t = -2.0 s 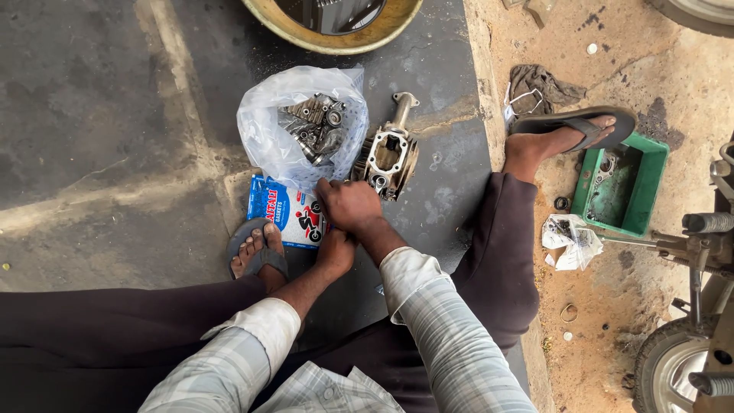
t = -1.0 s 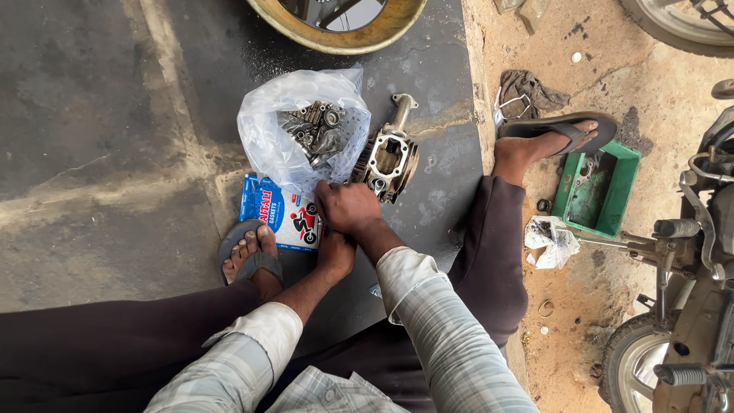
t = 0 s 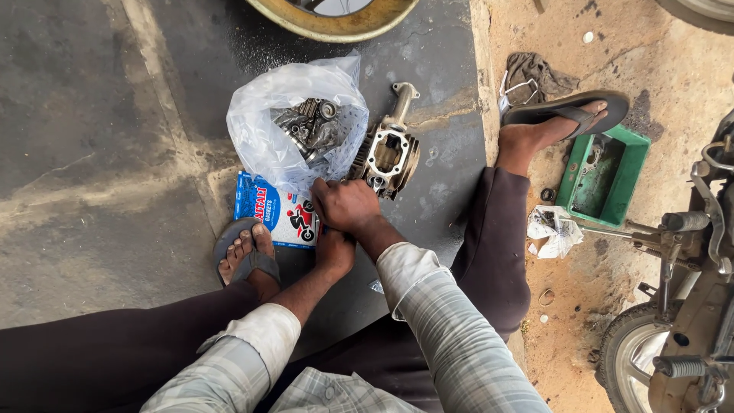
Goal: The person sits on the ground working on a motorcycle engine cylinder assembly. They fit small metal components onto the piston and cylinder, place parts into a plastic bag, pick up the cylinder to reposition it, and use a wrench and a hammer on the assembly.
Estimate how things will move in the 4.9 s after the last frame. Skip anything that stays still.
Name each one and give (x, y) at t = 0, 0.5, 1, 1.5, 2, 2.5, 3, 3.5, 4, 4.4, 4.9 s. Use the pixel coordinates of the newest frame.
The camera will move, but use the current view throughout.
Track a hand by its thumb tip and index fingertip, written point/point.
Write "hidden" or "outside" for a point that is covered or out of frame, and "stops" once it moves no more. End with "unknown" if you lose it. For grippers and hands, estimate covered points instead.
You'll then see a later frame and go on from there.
left hand: (353, 234)/(353, 237) (353, 234)/(352, 236) (354, 234)/(351, 238) (353, 235)/(351, 238) (352, 239)/(348, 245) (355, 234)/(352, 236) (355, 238)/(352, 240) (355, 233)/(353, 237) (352, 238)/(346, 236) (378, 260)/(363, 256) (359, 246)/(344, 239)
right hand: (312, 195)/(323, 192) (314, 196)/(326, 193) (317, 198)/(328, 194) (317, 198)/(328, 195) (314, 204)/(325, 199) (314, 202)/(326, 198) (316, 204)/(327, 200) (315, 203)/(326, 199) (334, 226)/(338, 209) (381, 257)/(375, 253) (401, 235)/(401, 231)

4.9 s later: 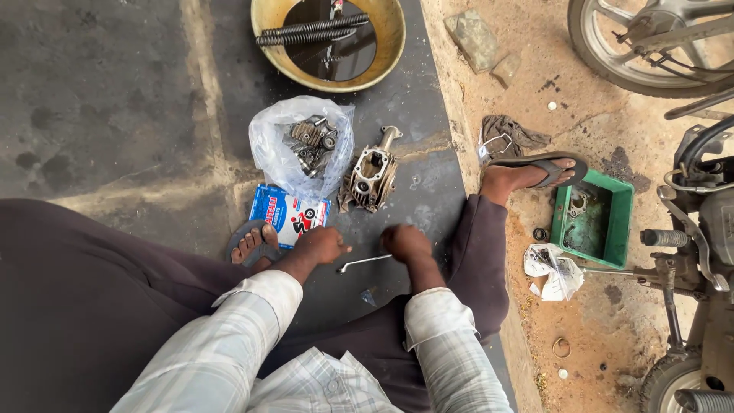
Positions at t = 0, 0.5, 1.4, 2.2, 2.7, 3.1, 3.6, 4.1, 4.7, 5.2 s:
metal engine cylinder head with intake pipe: (372, 173) (372, 173) (379, 160) (389, 175) (390, 183) (382, 174) (398, 175) (395, 193) (370, 207) (355, 198)
small silver ring spanner: (372, 259) (381, 246) stops
left hand: (351, 250)/(339, 247) (449, 308)/(417, 277) (398, 176)/(356, 142) (372, 161)/(376, 161) (359, 146)/(398, 165) (352, 149)/(383, 158) (400, 188)/(386, 150) (390, 227)/(382, 167) (371, 197)/(335, 164) (346, 182)/(346, 196)
right hand: (387, 239)/(389, 238) (476, 257)/(501, 248) (451, 186)/(450, 177) (440, 176)/(422, 170) (438, 182)/(436, 175) (410, 194)/(408, 185) (436, 189)/(416, 180) (440, 188)/(401, 175) (406, 188)/(375, 185) (400, 185)/(367, 186)

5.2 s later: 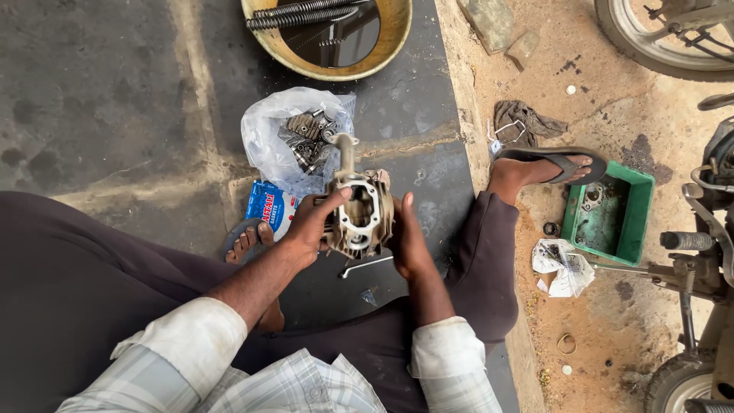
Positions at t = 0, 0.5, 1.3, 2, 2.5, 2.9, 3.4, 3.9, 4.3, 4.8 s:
metal engine cylinder head with intake pipe: (358, 211) (359, 206) (375, 215) (379, 203) (382, 204) (382, 205) (364, 194) (358, 199) (364, 204) (363, 204)
long T-handle socket wrench: hidden hidden hidden hidden hidden hidden (614, 291) (412, 295) (415, 293) (412, 289)
left hand: (346, 196)/(349, 208) (351, 194)/(349, 194) (367, 211)/(359, 193) (371, 196)/(356, 187) (377, 194)/(366, 181) (368, 189)/(367, 188) (346, 175)/(357, 182) (338, 178)/(349, 188) (343, 182)/(349, 195) (344, 183)/(346, 193)
right hand: (404, 198)/(371, 197) (365, 236)/(380, 199) (483, 313)/(485, 320) (453, 336)/(451, 341) (476, 329)/(472, 332) (479, 325)/(475, 327) (545, 334)/(544, 322) (430, 345)/(433, 323) (433, 344)/(438, 323) (436, 347)/(440, 321)

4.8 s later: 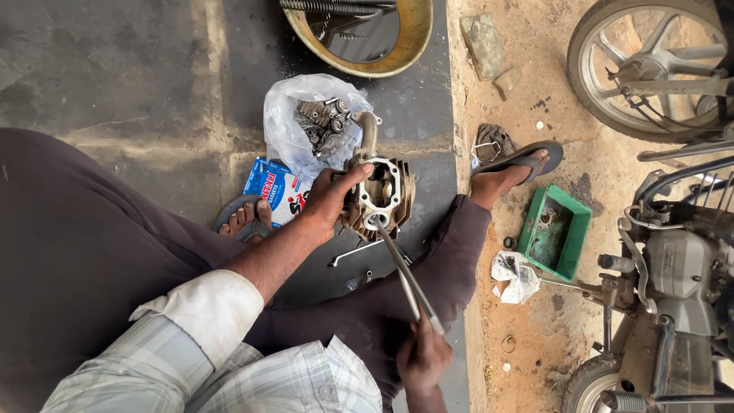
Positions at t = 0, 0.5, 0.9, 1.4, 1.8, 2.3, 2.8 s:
metal engine cylinder head with intake pipe: (376, 193) (382, 201) (393, 215) (393, 217) (392, 218) (383, 202) (382, 206)
long T-handle socket wrench: (406, 281) (449, 293) (458, 280) (460, 295) (440, 271) (402, 306) (401, 298)
left hand: (366, 169)/(357, 181) (375, 196)/(362, 176) (387, 239)/(382, 180) (387, 242)/(384, 185) (387, 241)/(383, 186) (372, 175)/(375, 185) (372, 179)/(362, 190)
right hand: (423, 338)/(433, 313) (434, 339)/(445, 322) (451, 336)/(464, 318) (450, 337)/(461, 321) (449, 334)/(460, 315) (424, 346)/(433, 320) (424, 341)/(433, 315)

